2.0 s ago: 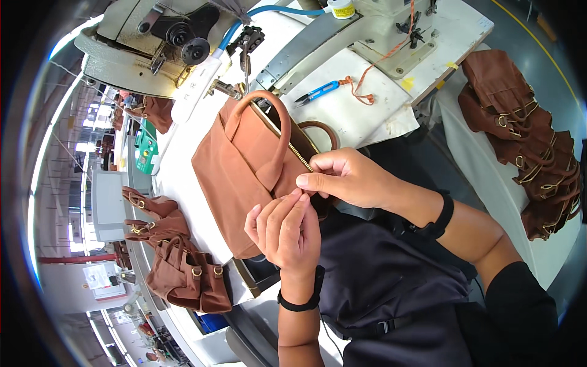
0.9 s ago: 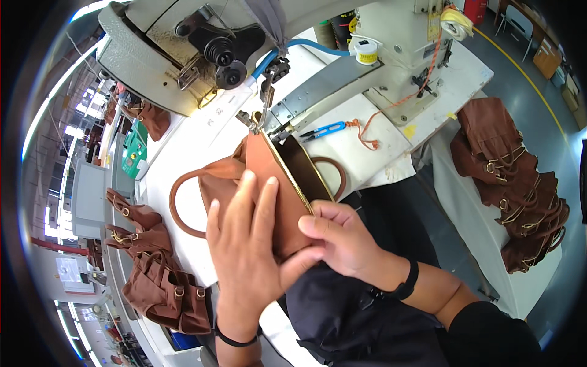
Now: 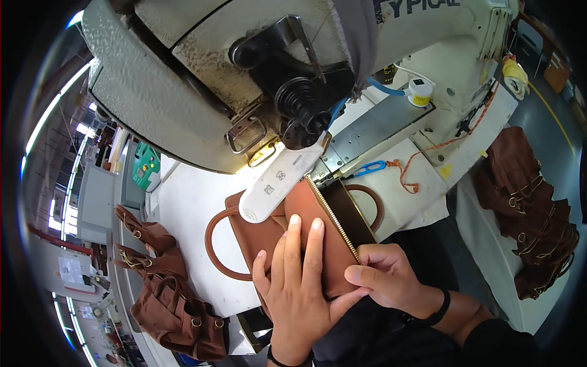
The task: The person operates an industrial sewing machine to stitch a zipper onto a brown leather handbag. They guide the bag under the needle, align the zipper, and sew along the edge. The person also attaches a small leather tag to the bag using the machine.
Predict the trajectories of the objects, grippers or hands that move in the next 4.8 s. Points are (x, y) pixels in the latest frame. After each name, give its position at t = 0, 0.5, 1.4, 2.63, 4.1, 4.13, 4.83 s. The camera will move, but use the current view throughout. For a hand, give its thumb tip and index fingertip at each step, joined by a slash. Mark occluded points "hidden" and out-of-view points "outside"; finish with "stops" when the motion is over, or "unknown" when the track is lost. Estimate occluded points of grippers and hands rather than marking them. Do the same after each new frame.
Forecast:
brown leather handbag with gold zipper: (295, 234) (286, 222) (275, 222) (250, 210) (236, 210) stops
left hand: (373, 286)/(311, 226) (361, 265)/(305, 208) (336, 235)/(311, 200) (300, 205)/(302, 194) (297, 190)/(297, 183) (297, 190)/(297, 183) (292, 188)/(293, 180)
right hand: (349, 270)/(367, 283) (338, 247)/(354, 260) (322, 217)/(335, 235) (319, 187)/(314, 198) (315, 162)/(316, 173) stops

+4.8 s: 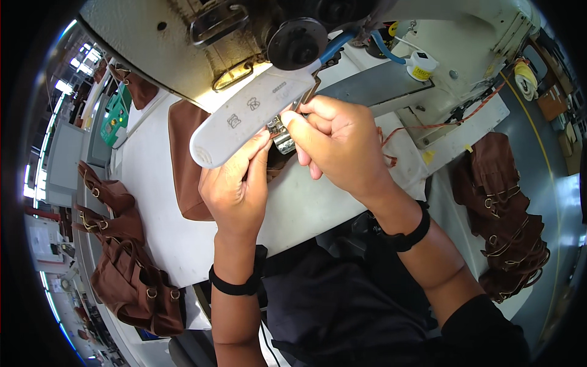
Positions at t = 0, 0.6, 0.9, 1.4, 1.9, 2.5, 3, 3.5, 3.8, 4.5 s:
brown leather handbag with gold zipper: (193, 167) (195, 161) (195, 165) (201, 157) (201, 137) (196, 141) (194, 159) (192, 159) (193, 170) (195, 148)
left hand: (261, 144)/(265, 134) (263, 142)/(264, 132) (263, 139)/(263, 132) (261, 141)/(264, 128) (262, 142)/(267, 131) (253, 146)/(259, 132) (259, 140)/(261, 130) (261, 139)/(263, 131) (260, 142)/(262, 132) (249, 166)/(265, 137)
right hand: (292, 118)/(289, 127) (291, 114)/(289, 125) (286, 112)/(283, 122) (329, 124)/(322, 120) unknown

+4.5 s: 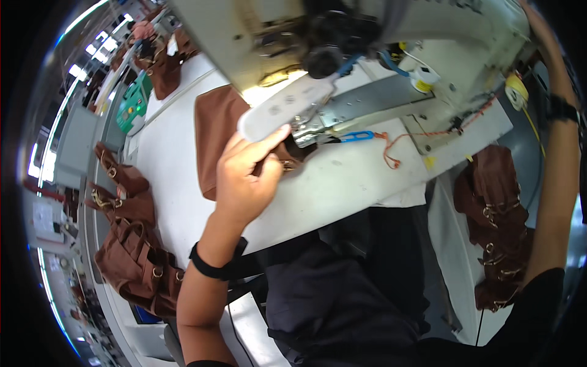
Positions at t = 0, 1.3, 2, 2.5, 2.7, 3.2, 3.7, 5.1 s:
brown leather handbag with gold zipper: (225, 133) (279, 216) (298, 220) (301, 215) (302, 215) (304, 207) (308, 208) (309, 207)
left hand: (271, 154)/(288, 130) (275, 132)/(271, 125) (297, 146)/(296, 147) (303, 156)/(298, 131) (306, 157)/(301, 126) (308, 154)/(311, 108) (312, 153)/(313, 105) (305, 148)/(300, 113)

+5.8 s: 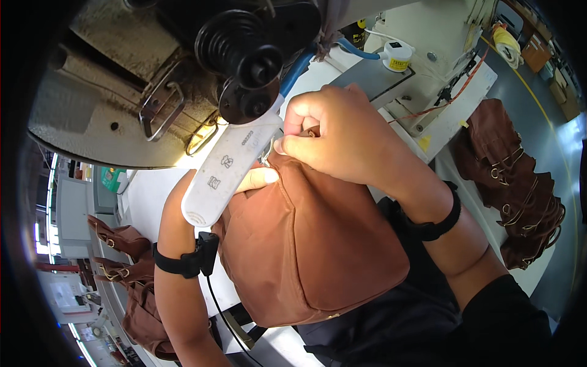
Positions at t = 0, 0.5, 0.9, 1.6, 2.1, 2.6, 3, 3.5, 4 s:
brown leather handbag with gold zipper: (307, 243) (304, 242) (250, 229) (232, 216) (230, 211) (234, 222) (235, 224) (229, 220) (231, 205)
left hand: (277, 177)/(263, 166) (282, 172)/(254, 179) (195, 195)/(187, 181) (290, 219)/(260, 174) (291, 209)/(260, 168) (298, 223)/(261, 181) (307, 217)/(263, 174) (287, 204)/(253, 167) (275, 182)/(261, 180)
right hand: (290, 144)/(300, 144) (289, 143)/(300, 143) (294, 195)/(294, 198) (290, 174)/(301, 207) (291, 167)/(287, 185) (299, 203)/(276, 202) (306, 194)/(277, 183) (294, 189)/(274, 182) (304, 198)/(305, 190)

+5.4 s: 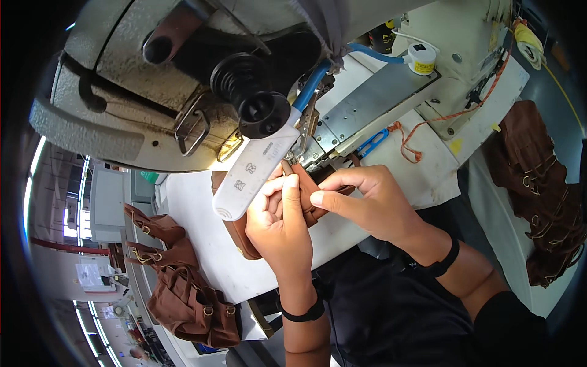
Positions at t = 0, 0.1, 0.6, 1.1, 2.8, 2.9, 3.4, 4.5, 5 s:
brown leather handbag with gold zipper: (271, 202) (266, 204) (274, 191) (275, 195) (262, 179) (260, 177) (250, 178) (249, 181) (251, 185)
left hand: (290, 179)/(287, 179) (288, 177)/(286, 176) (282, 173)/(276, 162) (312, 212)/(304, 185) (286, 194)/(293, 174) (292, 196)/(295, 174) (293, 195)/(296, 173) (293, 192)/(297, 175) (296, 191)/(299, 171)
right hand: (318, 199)/(315, 199) (315, 194)/(311, 195) (327, 188)/(319, 182) (326, 191)/(318, 195) (319, 142)/(317, 159) (316, 143)/(320, 146) (316, 149)/(321, 143) stops

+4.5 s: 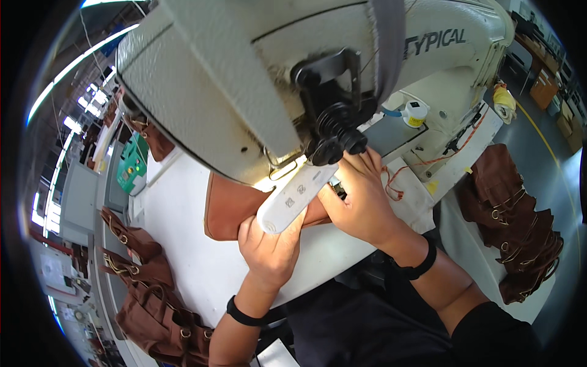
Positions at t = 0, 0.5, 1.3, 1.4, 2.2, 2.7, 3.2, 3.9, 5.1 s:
brown leather handbag with gold zipper: (252, 206) (255, 211) (250, 208) (249, 209) (299, 177) (287, 183) (296, 174) (296, 176) (295, 197)
left hand: (289, 221)/(299, 206) (291, 220)/(300, 202) (290, 219)/(299, 200) (290, 220)/(299, 200) (316, 216)/(276, 167) (282, 214)/(284, 192) (296, 217)/(295, 197) (285, 214)/(290, 200) (292, 208)/(293, 198)
right hand: (319, 184)/(328, 181) (318, 183)/(327, 182) (319, 181)/(325, 176) (318, 180)/(325, 178) (327, 179)/(328, 175) (304, 154)/(310, 140) (315, 167)/(322, 149) (311, 206)/(307, 211) (311, 200)/(305, 210)

